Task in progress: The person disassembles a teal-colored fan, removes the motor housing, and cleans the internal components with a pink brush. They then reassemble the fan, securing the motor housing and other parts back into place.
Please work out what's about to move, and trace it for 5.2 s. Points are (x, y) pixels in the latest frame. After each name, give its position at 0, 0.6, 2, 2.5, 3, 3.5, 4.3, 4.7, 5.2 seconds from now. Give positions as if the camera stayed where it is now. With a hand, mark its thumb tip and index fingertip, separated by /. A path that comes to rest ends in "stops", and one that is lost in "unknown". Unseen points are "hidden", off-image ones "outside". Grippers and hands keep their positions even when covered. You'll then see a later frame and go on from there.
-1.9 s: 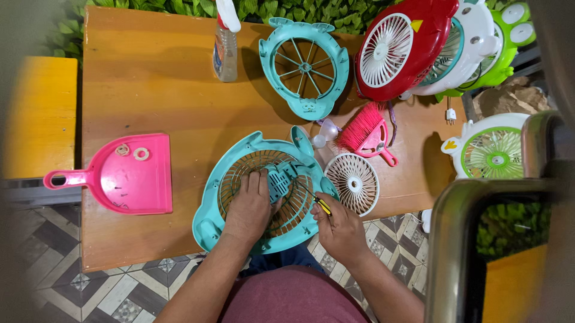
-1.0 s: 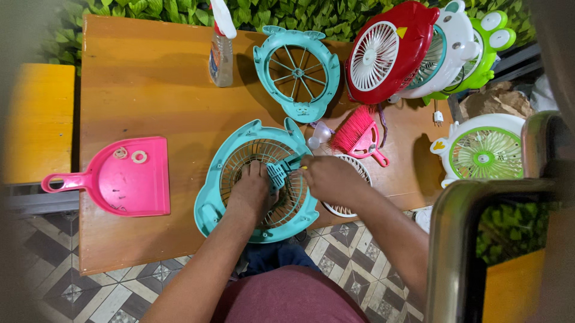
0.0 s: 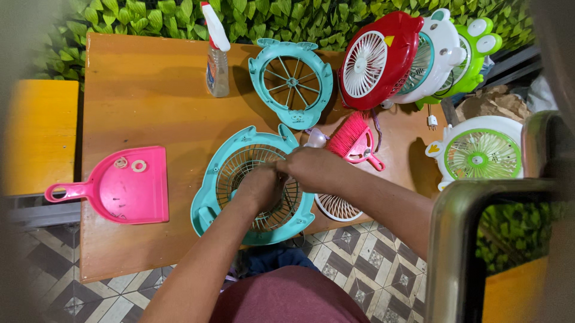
right hand: (301, 177)/(285, 169) (296, 172)/(301, 165) (289, 167)/(301, 156) (300, 168)/(294, 157) (304, 170)/(299, 160) (302, 171)/(297, 160) (299, 168)/(294, 157) (298, 171)/(293, 154) (290, 170)/(304, 157)

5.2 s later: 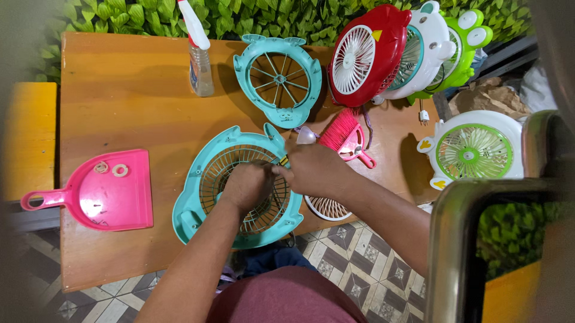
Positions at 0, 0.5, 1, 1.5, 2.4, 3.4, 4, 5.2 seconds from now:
teal fan body with wire grille: (240, 187) (241, 187) (242, 188) (240, 187) (238, 198) (257, 191) stops
yellow and black screwdriver: (282, 161) (283, 158) (288, 160) (285, 162) (292, 169) (273, 186) (261, 185) hidden
left hand: (272, 172)/(270, 175) (273, 173)/(270, 175) (275, 173)/(271, 175) (276, 180)/(265, 170) (205, 208)/(159, 185) (226, 219)/(200, 204) stops
right hand: (281, 170)/(295, 157) (281, 165)/(295, 160) (278, 163)/(283, 156) (276, 167)/(278, 159) (283, 172)/(293, 169) (264, 192)/(267, 187) (250, 189)/(259, 187) (269, 205)/(273, 202)

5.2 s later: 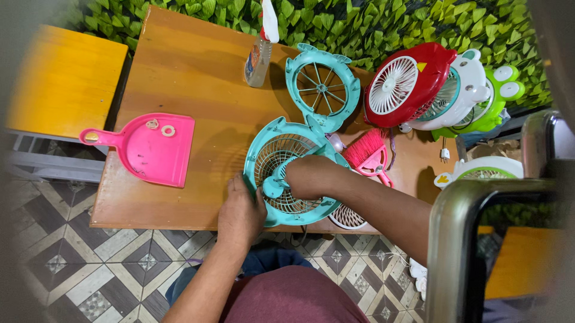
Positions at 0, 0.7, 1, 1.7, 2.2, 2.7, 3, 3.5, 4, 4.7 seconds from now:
yellow and black screwdriver: hidden hidden hidden hidden hidden hidden (289, 168) (288, 168) (296, 171) (307, 174)
left hand: (260, 190)/(238, 171) (265, 187)/(268, 163) (278, 177)/(279, 178) (282, 169)/(284, 172) (285, 173)/(278, 174) (283, 173)/(276, 174) (287, 176)/(277, 174) (286, 174)/(283, 168) (283, 174)/(278, 172) (267, 186)/(274, 171)
right hand: (299, 188)/(302, 188) (308, 179)/(304, 177) (281, 175)/(288, 164) (290, 166)/(289, 162) (301, 173)/(289, 160) (295, 176)/(286, 162) (292, 176)/(291, 159) (292, 173)/(289, 158) (292, 174)/(292, 165) (300, 175)/(304, 175)

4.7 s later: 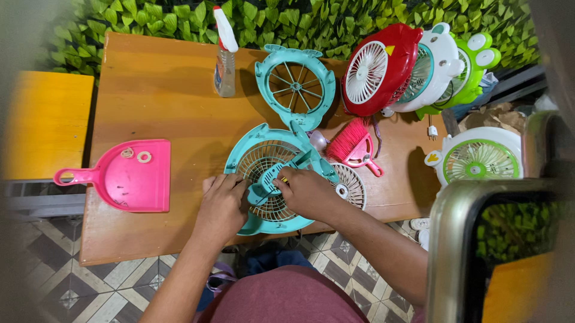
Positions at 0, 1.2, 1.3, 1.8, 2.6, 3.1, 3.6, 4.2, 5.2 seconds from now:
yellow and black screwdriver: (283, 179) (276, 184) (275, 184) (271, 185) (264, 186) (265, 185) (267, 184) (270, 182) (330, 173)
left hand: (244, 198)/(249, 182) (244, 201)/(250, 184) (246, 198)/(251, 183) (247, 204)/(253, 194) (258, 197)/(256, 201) (261, 195)/(258, 196) (258, 196)/(259, 194) (260, 196)/(257, 193) (257, 200)/(257, 193)
right hand: (275, 182)/(282, 180) (267, 189)/(286, 187) (264, 193)/(282, 191) (271, 205)/(260, 197) (274, 198)/(274, 189) (266, 196)/(267, 179) (262, 195)/(274, 182) (263, 189)/(264, 179) (341, 167)/(335, 167)

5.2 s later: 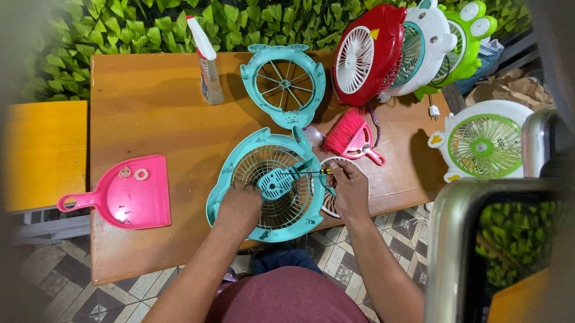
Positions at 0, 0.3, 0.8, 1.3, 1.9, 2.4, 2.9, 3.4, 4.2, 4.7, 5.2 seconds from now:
yellow and black screwdriver: (323, 171) (324, 171) (343, 175) (327, 182) (311, 172) (276, 170) (272, 171) (270, 172) (292, 164) (309, 176) (312, 177)
left hand: (251, 206)/(252, 199) (253, 199)/(255, 189) (248, 199)/(250, 193) (245, 202)/(246, 192) (239, 187)/(243, 182) (226, 190)/(237, 200) (228, 191)/(240, 199) (240, 191)/(248, 197) (249, 199)/(251, 199) (252, 200)/(252, 191) (252, 197)/(252, 189)
right hand: (333, 164)/(328, 164) (336, 164)/(330, 163) (353, 168)/(348, 168) (338, 174)/(332, 174) (314, 170)/(310, 167) (265, 172)/(269, 167) (263, 174)/(268, 170) (261, 174)/(267, 169) (285, 165)/(288, 163) (314, 171)/(311, 172) (317, 171)/(313, 172)

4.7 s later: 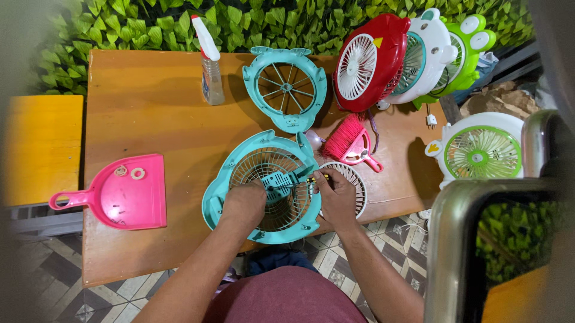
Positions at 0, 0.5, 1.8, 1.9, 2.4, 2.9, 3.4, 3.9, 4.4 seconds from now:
yellow and black screwdriver: (311, 179) (313, 180) (318, 178) (319, 179) (320, 181) (319, 181) (341, 167) (343, 185) (336, 190)
small metal screw: hidden hidden (161, 201) (149, 209) hidden hidden hidden hidden hidden
left hand: (252, 202)/(252, 194) (252, 199)/(252, 191) (154, 198)/(164, 205) (144, 205)/(153, 210) (135, 204)/(134, 208) (144, 222)/(138, 221) (145, 212)/(136, 199) (288, 210)/(270, 170) (284, 198)/(274, 168)
right hand: (316, 174)/(312, 176) (319, 175)/(314, 176) (327, 171)/(322, 172) (327, 171)/(323, 172) (329, 173)/(324, 172) (328, 173)/(323, 173) (355, 152)/(343, 161) (329, 181)/(332, 186) (320, 189)/(322, 191)

